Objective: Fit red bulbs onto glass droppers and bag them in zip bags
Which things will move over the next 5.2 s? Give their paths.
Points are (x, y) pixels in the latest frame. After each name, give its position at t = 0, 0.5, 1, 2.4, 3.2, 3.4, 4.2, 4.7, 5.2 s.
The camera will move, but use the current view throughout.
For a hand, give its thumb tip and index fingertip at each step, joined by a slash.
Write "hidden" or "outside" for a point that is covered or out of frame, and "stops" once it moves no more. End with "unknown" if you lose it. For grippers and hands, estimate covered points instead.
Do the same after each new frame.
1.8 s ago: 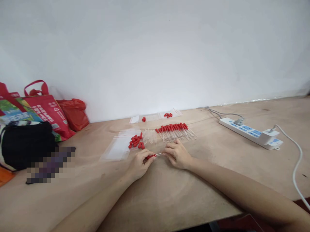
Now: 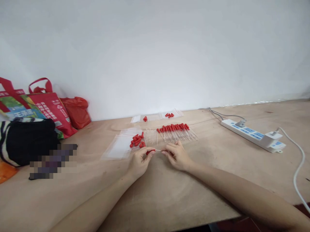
red rubber bulb: (151, 151) (152, 157) (155, 160) hidden (158, 130) stops
clear glass dropper: (158, 151) (160, 156) (161, 159) hidden hidden hidden hidden hidden hidden
red rubber bulb: hidden hidden hidden hidden hidden (150, 146) (155, 152) (155, 151) (153, 155)
clear glass dropper: hidden hidden hidden hidden hidden (172, 137) (165, 146) (162, 151) (162, 154)
left hand: (153, 151)/(156, 151) (158, 157)/(158, 158) (159, 161)/(159, 163) (148, 150)/(146, 147) (141, 143)/(143, 144) (146, 147)/(149, 147) (155, 153)/(156, 155) (155, 153)/(157, 154) (157, 155)/(158, 157)
right hand: (164, 152)/(162, 154) (165, 155)/(164, 156) (163, 158)/(163, 163) (157, 135)/(159, 134) (164, 139)/(162, 133) (174, 143)/(171, 138) (169, 149)/(166, 149) (167, 155)/(163, 154) (168, 156)/(164, 157)

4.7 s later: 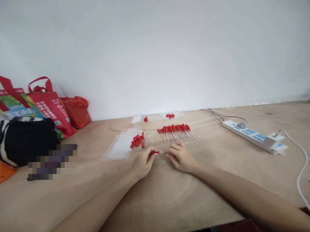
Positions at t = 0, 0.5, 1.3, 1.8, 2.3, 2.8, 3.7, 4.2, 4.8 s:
red rubber bulb: (156, 152) (154, 156) (153, 160) (154, 162) (156, 163) (163, 134) hidden hidden hidden
clear glass dropper: (164, 152) (163, 155) (163, 159) (164, 160) (163, 161) (167, 139) hidden hidden hidden
left hand: (156, 154)/(158, 155) (158, 156)/(159, 158) (159, 160)/(160, 165) (160, 161)/(160, 164) (161, 163)/(162, 165) (143, 145)/(142, 144) (142, 145)/(141, 145) (149, 158)/(151, 157) (155, 161)/(156, 159)
right hand: (168, 156)/(165, 155) (169, 157)/(165, 158) (172, 157)/(164, 159) (167, 160)/(167, 162) (163, 159)/(164, 169) (167, 141)/(165, 142) (157, 135)/(158, 136) (157, 134)/(158, 136) (171, 154)/(174, 151)

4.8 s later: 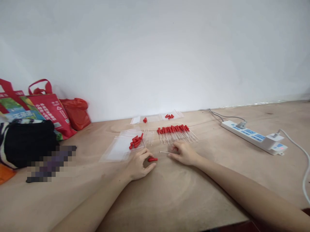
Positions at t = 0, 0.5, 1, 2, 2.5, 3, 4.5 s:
red rubber bulb: (153, 159) (151, 153) (153, 153) (151, 154) (152, 159) (153, 162) (159, 131)
clear glass dropper: (165, 152) (164, 150) (161, 152) (160, 153) (161, 157) (161, 161) hidden
left hand: (153, 163)/(154, 160) (152, 154)/(152, 154) (154, 155)/(157, 154) (155, 157)/(156, 155) (156, 160)/(157, 161) (158, 162)/(159, 164) (143, 150)/(142, 145)
right hand: (170, 155)/(173, 152) (167, 150)/(169, 151) (165, 153)/(167, 155) (165, 153)/(166, 156) (164, 157)/(165, 160) (163, 157)/(166, 164) (159, 134)/(160, 133)

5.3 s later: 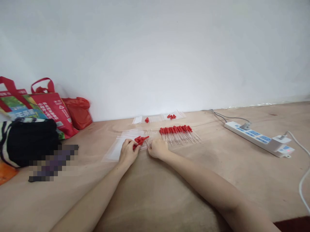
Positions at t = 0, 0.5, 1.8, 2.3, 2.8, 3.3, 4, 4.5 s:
red rubber bulb: (136, 146) (153, 155) (154, 152) (154, 153) (155, 159) (156, 161) (155, 158) (166, 129)
clear glass dropper: (148, 144) (168, 151) (162, 152) (163, 152) (164, 158) (163, 159) (162, 156) (169, 135)
left hand: (138, 145)/(138, 146) (151, 155)/(152, 155) (155, 153)/(157, 155) (155, 154)/(158, 155) (158, 159)/(160, 162) (159, 161)/(160, 163) (159, 159)/(161, 160) (144, 148)/(142, 140)
right hand: (149, 147)/(152, 147) (173, 156)/(176, 152) (166, 153)/(167, 155) (165, 154)/(167, 156) (165, 157)/(168, 159) (165, 159)/(167, 161) (165, 158)/(164, 161) (167, 134)/(167, 131)

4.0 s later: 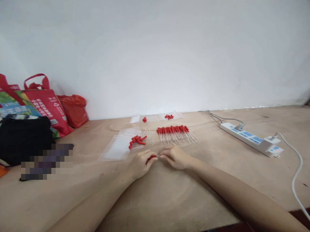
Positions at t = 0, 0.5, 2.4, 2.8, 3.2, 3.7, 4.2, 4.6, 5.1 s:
red rubber bulb: (152, 157) (163, 129) hidden hidden hidden hidden hidden hidden hidden
clear glass dropper: (159, 156) (166, 135) hidden hidden hidden hidden hidden hidden hidden
red rubber bulb: hidden hidden hidden hidden (147, 152) (152, 154) (153, 160) (152, 160) (151, 163)
clear glass dropper: hidden hidden hidden hidden (163, 144) (160, 153) (160, 158) (159, 158) (160, 160)
left hand: (156, 158)/(157, 160) (141, 147)/(139, 140) (136, 143)/(139, 141) (135, 143)/(138, 139) (149, 152)/(151, 152) (154, 157)/(157, 156) (155, 160)/(158, 163) (156, 161)/(157, 163) (156, 162)/(156, 166)
right hand: (161, 158)/(161, 160) (164, 134)/(165, 131) (150, 140)/(150, 138) (151, 140)/(151, 138) (168, 148)/(162, 145) (165, 156)/(162, 155) (168, 156)/(160, 158) (168, 157)/(159, 158) (164, 160)/(162, 163)

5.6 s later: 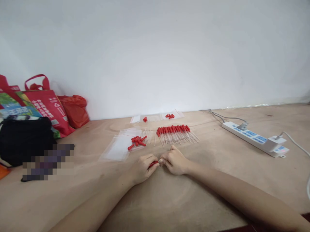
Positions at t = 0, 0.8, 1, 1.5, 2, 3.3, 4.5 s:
red rubber bulb: (154, 164) (158, 128) (156, 131) (153, 133) stops
clear glass dropper: (160, 162) hidden hidden hidden hidden (159, 139) (159, 139)
red rubber bulb: hidden hidden hidden hidden hidden (149, 152) (151, 162)
clear glass dropper: hidden hidden hidden hidden hidden (159, 151) (160, 160)
left hand: (157, 163)/(158, 167) (139, 147)/(140, 145) (138, 147)/(139, 147) (140, 146)/(142, 144) (141, 145)/(143, 145) (152, 153)/(154, 153) (157, 161)/(157, 163)
right hand: (162, 160)/(163, 165) (160, 133)/(160, 131) (157, 135)/(159, 134) (153, 139)/(156, 139) (153, 141)/(154, 143) (167, 155)/(161, 153) (164, 159)/(165, 163)

